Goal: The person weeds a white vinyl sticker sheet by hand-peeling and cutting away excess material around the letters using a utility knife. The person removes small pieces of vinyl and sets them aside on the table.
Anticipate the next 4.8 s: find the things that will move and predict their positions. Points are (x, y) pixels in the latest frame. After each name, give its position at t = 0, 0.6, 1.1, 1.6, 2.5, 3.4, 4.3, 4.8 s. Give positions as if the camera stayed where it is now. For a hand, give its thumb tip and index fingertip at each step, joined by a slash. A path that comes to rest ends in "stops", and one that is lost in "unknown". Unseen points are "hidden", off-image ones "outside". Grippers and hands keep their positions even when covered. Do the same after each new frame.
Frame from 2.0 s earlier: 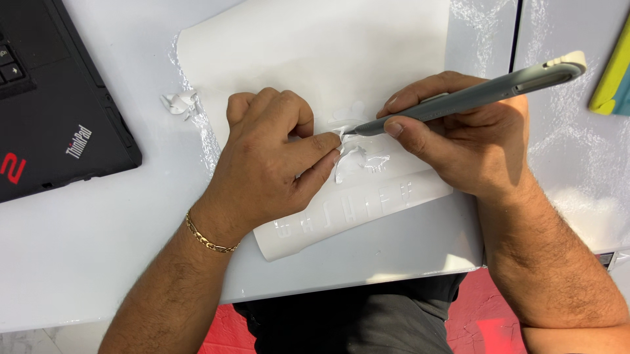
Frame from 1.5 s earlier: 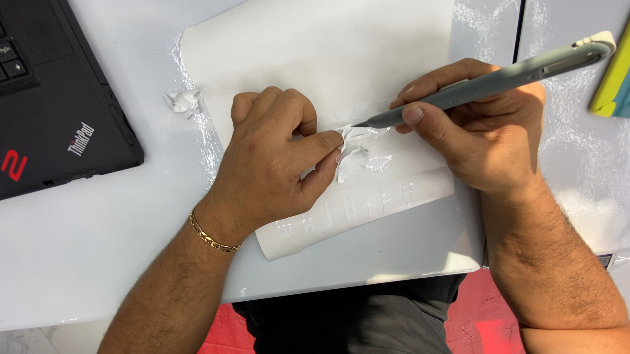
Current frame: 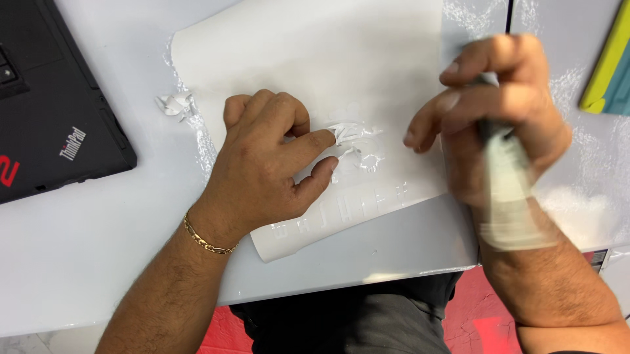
gray utility knife: (500, 157) (387, 126) (407, 121) (407, 123) (409, 113) (502, 138) (518, 90) (491, 142)
thin strip of excess white vinyl: (344, 134) (331, 135) (344, 132) (344, 136) (350, 142) (349, 138) (349, 133) (349, 131)
left hand: (330, 155)/(327, 148) (298, 148)/(316, 153) (298, 147)/(305, 161) (318, 144)/(308, 153) (339, 127)/(325, 144) (325, 126)/(330, 135) (320, 120)/(358, 125) (325, 122)/(340, 134)
right hand: (429, 118)/(430, 117) (335, 148)/(340, 132) (353, 133)/(361, 124) (349, 138)/(361, 122) (344, 148)/(364, 111) (443, 108)/(453, 96) (480, 81)/(509, 72) (401, 149)/(438, 132)

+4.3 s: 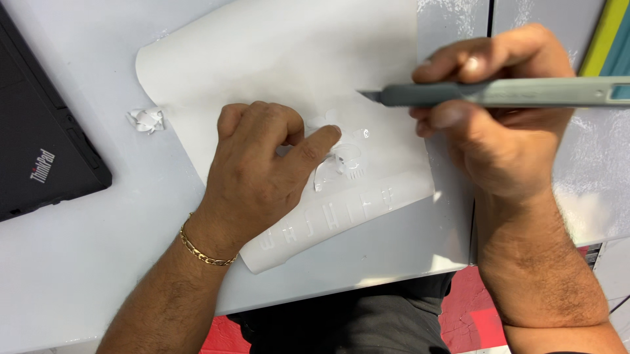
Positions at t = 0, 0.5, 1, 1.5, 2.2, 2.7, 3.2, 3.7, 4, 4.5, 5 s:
gray utility knife: (497, 93) (471, 149) (470, 138) (452, 143) (456, 138) (461, 140) (463, 147) (462, 138) (464, 142) (458, 147) (455, 142)
left hand: (297, 128)/(335, 133) (302, 130)/(317, 143) (307, 142)/(290, 154) (297, 126)/(312, 129) (316, 141)/(318, 111) (333, 147)/(309, 146) (342, 164)/(327, 163) (335, 153)/(334, 152) (343, 152)/(335, 156) (342, 152)/(341, 163) (345, 155)/(342, 166)
right hand: (458, 84)/(488, 74) (380, 158)/(416, 139) (378, 150)/(411, 133) (369, 153)/(398, 133) (372, 150)/(403, 126) (370, 151)/(405, 128) (374, 162)/(414, 145) (376, 154)/(414, 140) (378, 156)/(417, 140) (377, 155)/(416, 147) (377, 153)/(412, 144)

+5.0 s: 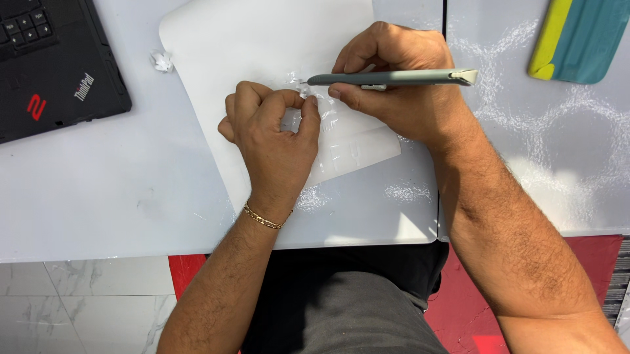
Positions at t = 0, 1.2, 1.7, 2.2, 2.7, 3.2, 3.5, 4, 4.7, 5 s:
gray utility knife: (392, 78) (326, 74) (319, 75) (320, 72) (321, 66) (321, 64) (320, 57) (319, 46) (315, 50) (317, 53)
left hand: (310, 98)/(307, 106) (303, 102)/(301, 103) (299, 105)/(303, 111) (302, 110)/(303, 117) (302, 109)/(301, 118) (304, 107)/(300, 119) (304, 107)/(300, 118) (308, 107)/(298, 116) (307, 106)/(295, 118) (308, 108)/(290, 116)
right hand: (329, 88)/(352, 74) (322, 93)/(304, 78) (324, 93)/(301, 81) (320, 89)/(301, 76) (321, 94)/(302, 66) (314, 88)/(302, 59) (314, 85)/(300, 48) (313, 82)/(302, 42) (314, 96)/(293, 51) (313, 98)/(297, 52)

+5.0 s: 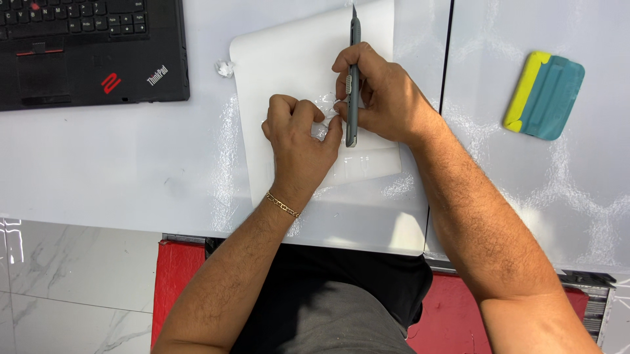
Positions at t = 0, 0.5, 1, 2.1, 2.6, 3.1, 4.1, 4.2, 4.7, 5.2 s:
thin strip of excess white vinyl: (334, 110) (331, 115) (324, 117) (329, 120) (322, 118) (330, 106) (323, 90) (323, 89) (328, 89) (338, 91)
left hand: (335, 120)/(322, 123) (329, 118)/(327, 118) (324, 123)/(321, 117) (322, 130)/(325, 121) (325, 120)/(322, 120) (309, 126)/(309, 108) (329, 102)/(321, 100) (327, 102)/(321, 99) (321, 102)/(321, 98) (323, 99)/(328, 95)
right hand: (343, 110)/(340, 74) (345, 107)/(340, 74) (345, 106)/(340, 73) (344, 109)/(335, 75) (337, 107)/(334, 75) (339, 107)/(335, 73) (349, 93)/(340, 74) (347, 93)/(339, 73) (345, 94)/(343, 73) (346, 101)/(345, 79)

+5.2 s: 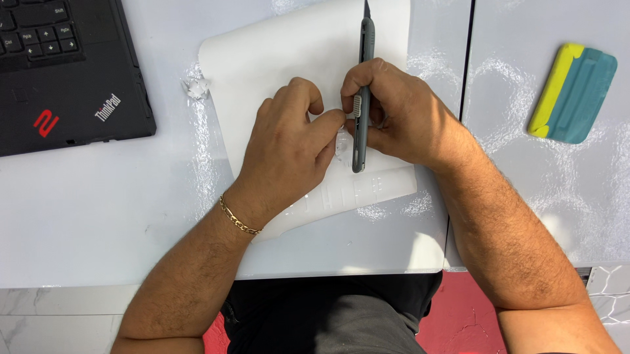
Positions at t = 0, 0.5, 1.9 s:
thin strip of excess white vinyl: (345, 120) hidden (335, 128)
left hand: (324, 126)/(332, 122) (324, 124)/(325, 121) (318, 130)/(345, 113)

